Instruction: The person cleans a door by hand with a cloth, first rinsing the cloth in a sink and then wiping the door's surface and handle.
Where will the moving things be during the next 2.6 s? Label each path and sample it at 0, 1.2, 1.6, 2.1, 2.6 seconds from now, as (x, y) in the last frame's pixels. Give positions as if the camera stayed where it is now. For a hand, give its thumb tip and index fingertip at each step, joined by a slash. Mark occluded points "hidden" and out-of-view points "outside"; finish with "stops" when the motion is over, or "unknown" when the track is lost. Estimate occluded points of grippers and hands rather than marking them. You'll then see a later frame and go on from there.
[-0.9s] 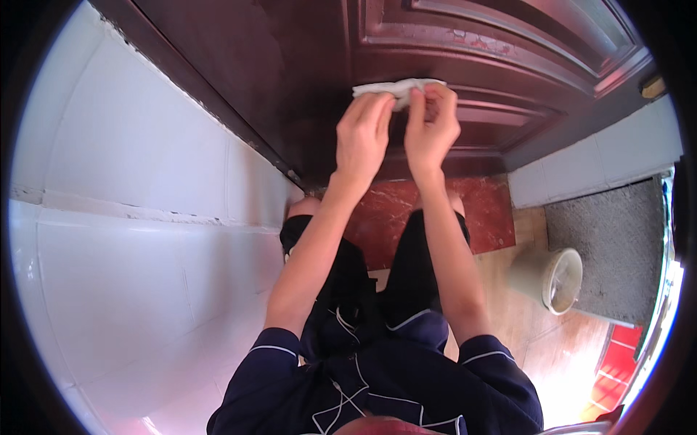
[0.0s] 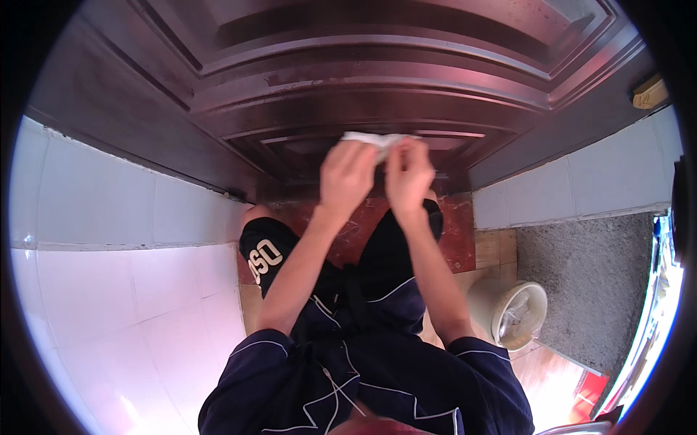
white cloth: (379, 142) (329, 66) (373, 44) outside (205, 39)
left hand: (370, 156)/(371, 152) (338, 92)/(336, 81) (368, 72)/(366, 61) (435, 30)/(436, 14) (205, 62)/(202, 56)
right hand: (395, 145)/(401, 144) (353, 85)/(367, 64) (383, 63)/(406, 47) (451, 23)/(479, 10) (224, 57)/(228, 27)

